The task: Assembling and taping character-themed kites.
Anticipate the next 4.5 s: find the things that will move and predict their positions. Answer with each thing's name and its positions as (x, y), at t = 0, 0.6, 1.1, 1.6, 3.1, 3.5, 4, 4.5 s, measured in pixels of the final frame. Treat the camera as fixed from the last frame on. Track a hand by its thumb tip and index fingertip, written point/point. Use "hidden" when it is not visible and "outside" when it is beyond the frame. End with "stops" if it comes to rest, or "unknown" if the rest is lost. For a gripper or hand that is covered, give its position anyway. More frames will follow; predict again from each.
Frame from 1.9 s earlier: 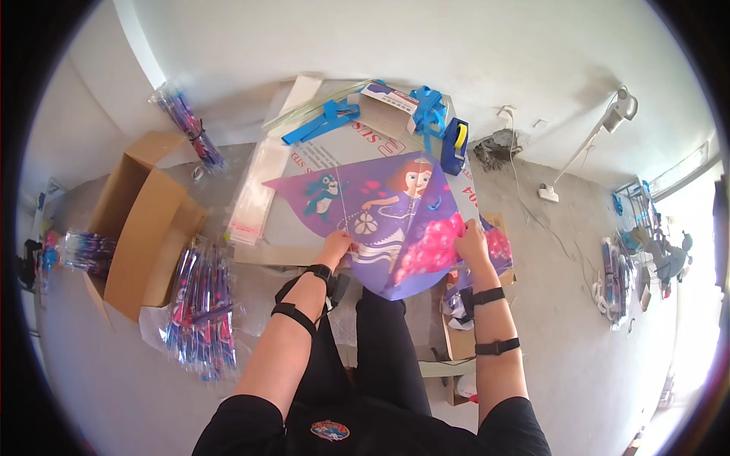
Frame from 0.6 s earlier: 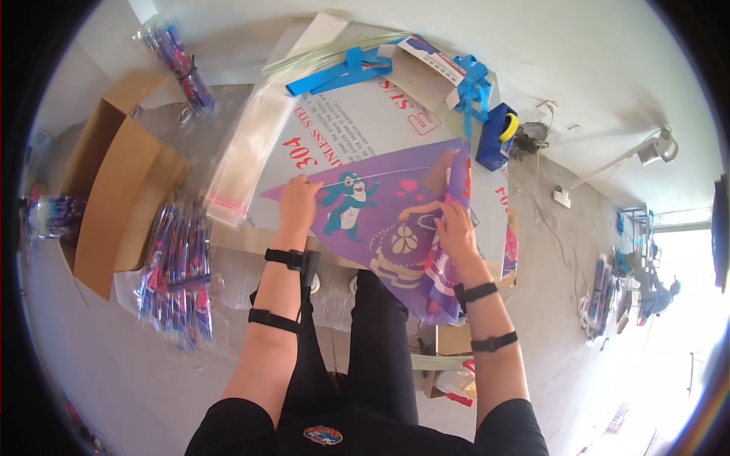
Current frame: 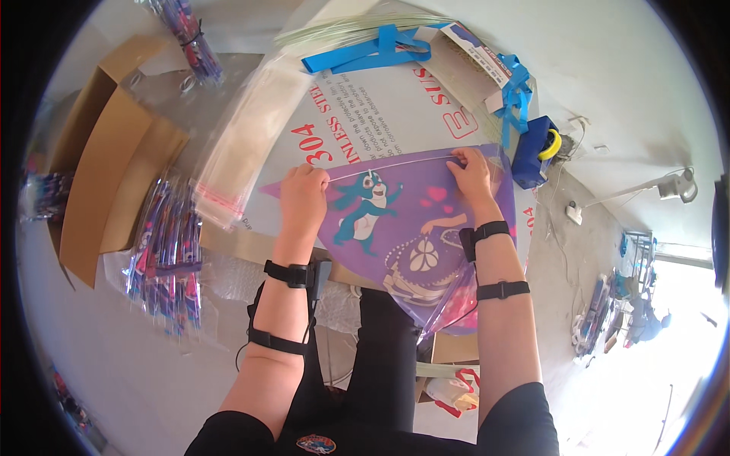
left hand: (322, 182)/(324, 182) (366, 179)/(362, 168) (367, 177)/(365, 168) (368, 176)/(366, 168) (374, 176)/(371, 168) (378, 172)/(374, 166) (371, 173)/(369, 166) (372, 175)/(370, 166)
right hand: (448, 167)/(454, 154) (452, 162)/(457, 155) (459, 161)/(460, 157) (455, 160)/(456, 155) (454, 161)/(455, 153) (454, 161)/(455, 154) (448, 162)/(450, 156) (435, 161)/(436, 157)

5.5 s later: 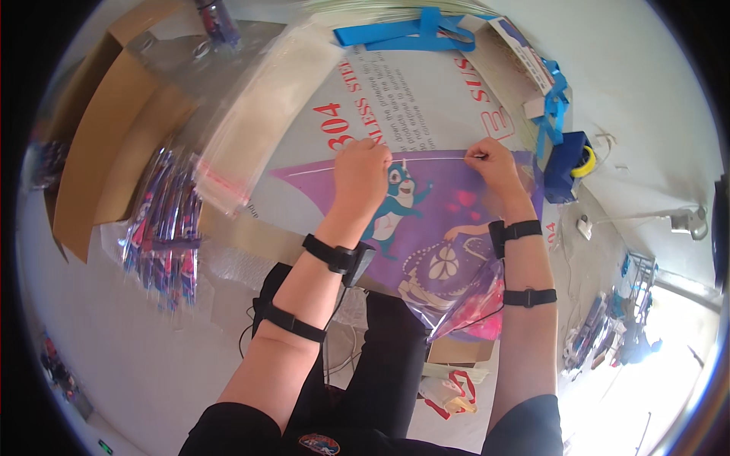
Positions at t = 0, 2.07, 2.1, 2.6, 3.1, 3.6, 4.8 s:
left hand: (382, 160)/(383, 161) (372, 161)/(370, 161) stops
right hand: (467, 162)/(470, 157) (471, 161)/(475, 156) (471, 161)/(475, 156) (420, 169)/(420, 155) (414, 170)/(416, 156) (410, 170)/(411, 158) (460, 183)/(469, 159)

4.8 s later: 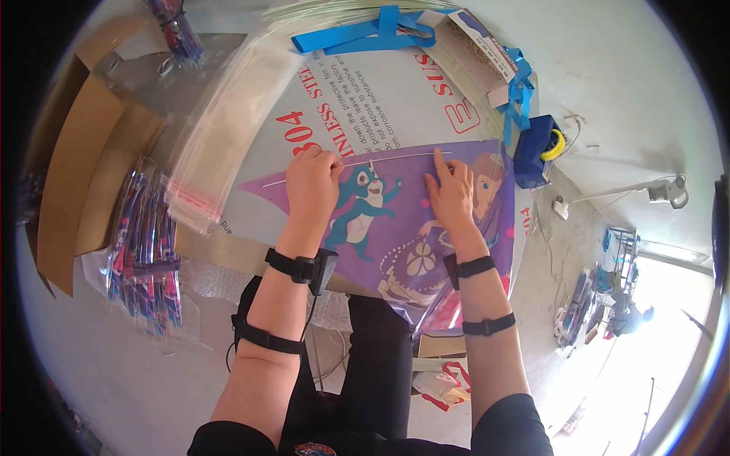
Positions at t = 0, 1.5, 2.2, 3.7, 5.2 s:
left hand: (338, 169)/(334, 168) (339, 169)/(335, 168) (351, 173)/(350, 165) unknown
right hand: (430, 178)/(437, 154) (428, 176)/(436, 153) (430, 176)/(437, 152) (427, 176)/(436, 152) (535, 182)/(537, 178)

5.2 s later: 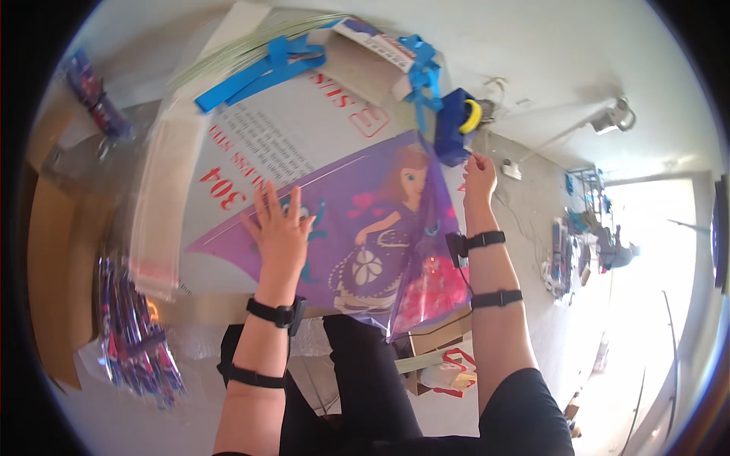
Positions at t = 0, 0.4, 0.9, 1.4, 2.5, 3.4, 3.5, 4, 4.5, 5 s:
piece of clear tape: hidden (470, 145) (467, 153) (466, 173) (376, 147) stops
right hand: (468, 157)/(469, 153) (471, 146)/(470, 149) (473, 150)/(473, 153) (464, 166)/(465, 166) (378, 150)/(376, 140) (379, 148)/(381, 141) stops

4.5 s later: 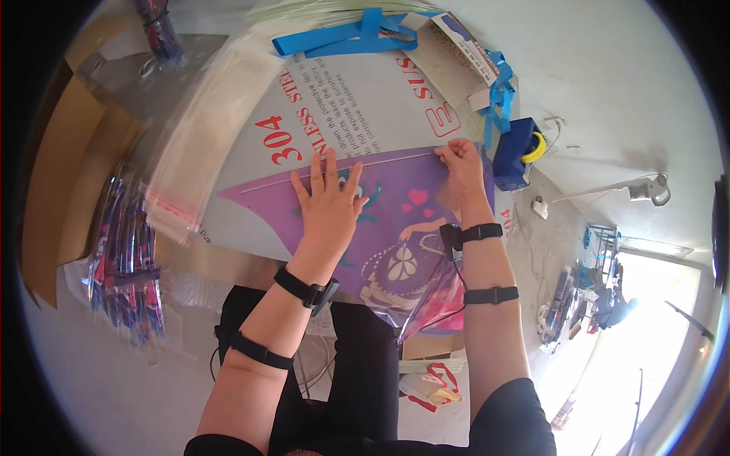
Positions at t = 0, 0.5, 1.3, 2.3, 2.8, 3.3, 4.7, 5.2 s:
right hand: (444, 148)/(448, 143) (440, 152)/(444, 146) (435, 152)/(441, 146) (444, 151)/(447, 144) (434, 150)/(431, 145) (432, 153)/(428, 145) (428, 154)/(426, 145) (428, 157)/(433, 142)

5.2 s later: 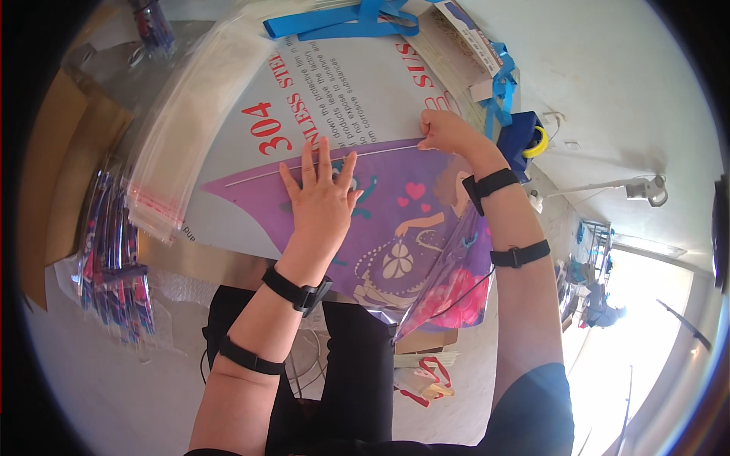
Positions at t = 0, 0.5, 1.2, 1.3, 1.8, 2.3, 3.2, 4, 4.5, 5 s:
piece of clear tape: hidden hidden hidden hidden hidden hidden hidden hidden (520, 172) (529, 195)
right hand: (424, 148)/(430, 133) (423, 169)/(422, 146) (423, 167)/(427, 143) (422, 167)/(427, 143) (421, 165)/(425, 143) (421, 165)/(426, 142) (421, 165)/(425, 142) (523, 168)/(520, 171) (525, 172)/(525, 174) (524, 202)/(528, 197)

